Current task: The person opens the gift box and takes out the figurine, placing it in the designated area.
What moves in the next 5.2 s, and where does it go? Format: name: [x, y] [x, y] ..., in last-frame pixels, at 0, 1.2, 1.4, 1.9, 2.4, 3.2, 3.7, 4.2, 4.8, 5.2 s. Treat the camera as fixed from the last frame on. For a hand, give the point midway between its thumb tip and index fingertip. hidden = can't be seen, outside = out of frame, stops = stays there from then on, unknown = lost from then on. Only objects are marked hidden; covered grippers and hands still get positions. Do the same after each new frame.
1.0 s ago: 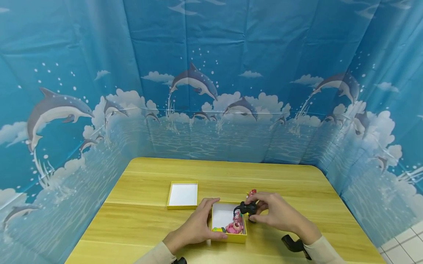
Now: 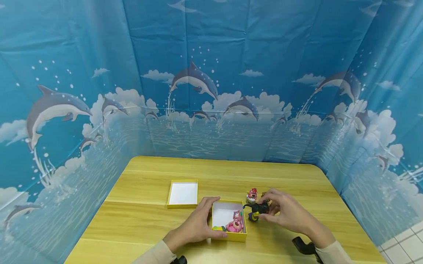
black cat figurine: [259, 208] [272, 209] [273, 210] [272, 212] stops
right hand: [264, 210] [276, 212] [276, 213] [276, 215] [274, 216] [272, 216] [272, 215] [272, 214] [272, 207] [262, 205]

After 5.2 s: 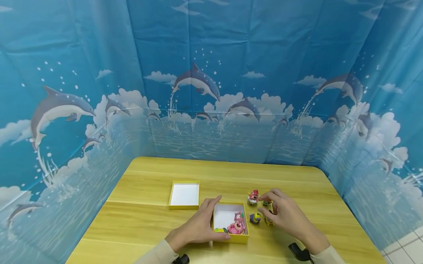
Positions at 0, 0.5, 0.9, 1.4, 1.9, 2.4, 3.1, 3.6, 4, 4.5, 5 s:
pink bear figurine with round base: [237, 229] [237, 229] [237, 229] [237, 229] [235, 228] [235, 226] [234, 222] [232, 220] [231, 222] stops
right hand: [264, 207] [248, 212] [240, 220] [239, 228] [240, 230] [239, 229] [239, 220] [238, 218] [237, 219] [234, 223] [232, 226]

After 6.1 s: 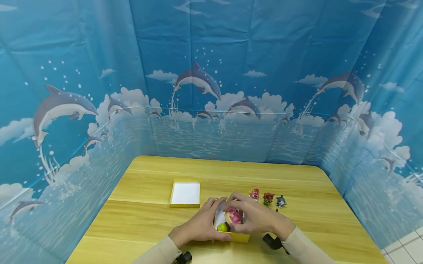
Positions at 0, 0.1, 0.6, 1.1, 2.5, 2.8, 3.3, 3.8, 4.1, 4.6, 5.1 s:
pink bear figurine with round base: [235, 217] [235, 216] [243, 215] [255, 211] [291, 206] [295, 208] [295, 212] [294, 215] [293, 216] [291, 218] [288, 219]
right hand: [233, 219] [234, 219] [243, 217] [255, 213] [288, 206] [292, 207] [293, 211] [292, 216] [291, 217] [289, 220] [288, 220]

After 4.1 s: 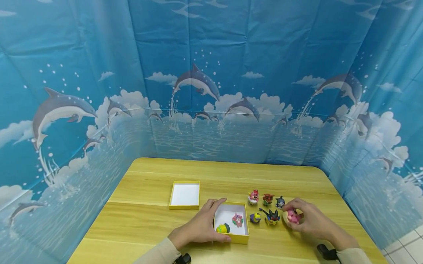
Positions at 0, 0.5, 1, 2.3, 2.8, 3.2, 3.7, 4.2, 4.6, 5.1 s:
right hand: [290, 218] [288, 221] [288, 221] [292, 212] [283, 209] [273, 210] [256, 212] [242, 217] [236, 220] [230, 226]

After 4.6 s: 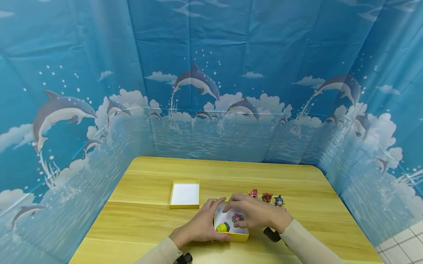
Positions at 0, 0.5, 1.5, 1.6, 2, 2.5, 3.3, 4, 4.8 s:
yellow and green figurine: [223, 227] [223, 227] [222, 227] [222, 226] [223, 224] [225, 220] [226, 217] [227, 216] [229, 215]
right hand: [235, 219] [230, 225] [229, 228] [229, 228] [230, 225] [232, 221] [231, 216] stops

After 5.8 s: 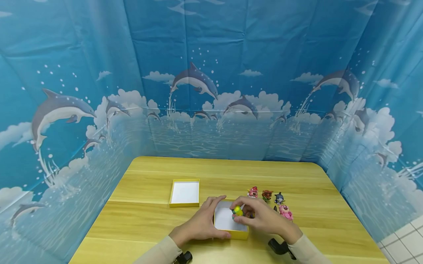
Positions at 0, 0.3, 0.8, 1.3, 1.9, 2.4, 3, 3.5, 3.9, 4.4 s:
yellow and green figurine: [237, 211] [240, 211] [245, 211] [252, 217] [258, 223] [257, 226] [257, 228] stops
right hand: [239, 214] [242, 213] [249, 211] [255, 217] [261, 224] [261, 228] stops

